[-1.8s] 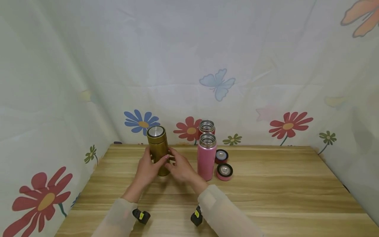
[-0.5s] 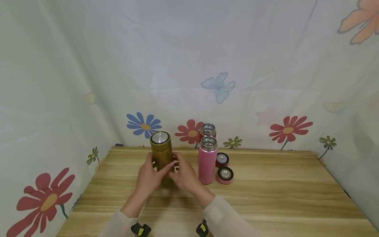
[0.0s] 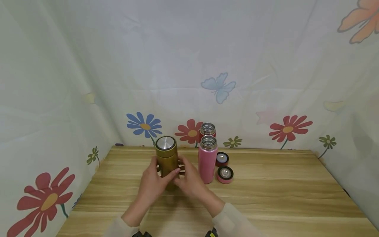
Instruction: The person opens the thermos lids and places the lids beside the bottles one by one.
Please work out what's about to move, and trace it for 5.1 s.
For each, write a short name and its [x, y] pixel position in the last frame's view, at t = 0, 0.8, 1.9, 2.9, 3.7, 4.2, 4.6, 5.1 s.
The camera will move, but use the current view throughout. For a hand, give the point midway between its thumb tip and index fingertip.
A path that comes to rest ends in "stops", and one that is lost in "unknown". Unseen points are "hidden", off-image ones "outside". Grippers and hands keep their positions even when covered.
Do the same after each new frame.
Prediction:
gold thermos bottle: [169, 166] [182, 176] [202, 186] [210, 192] [209, 191] [208, 191] [208, 194] [207, 194]
gold thermos lid with silver top: [166, 145] [180, 154] [202, 164] [211, 171] stops
left hand: [168, 162] [182, 169] [203, 178] [211, 183] stops
right hand: [170, 165] [182, 175] [200, 185] [206, 190] [205, 192] [204, 172] [197, 171] [197, 172]

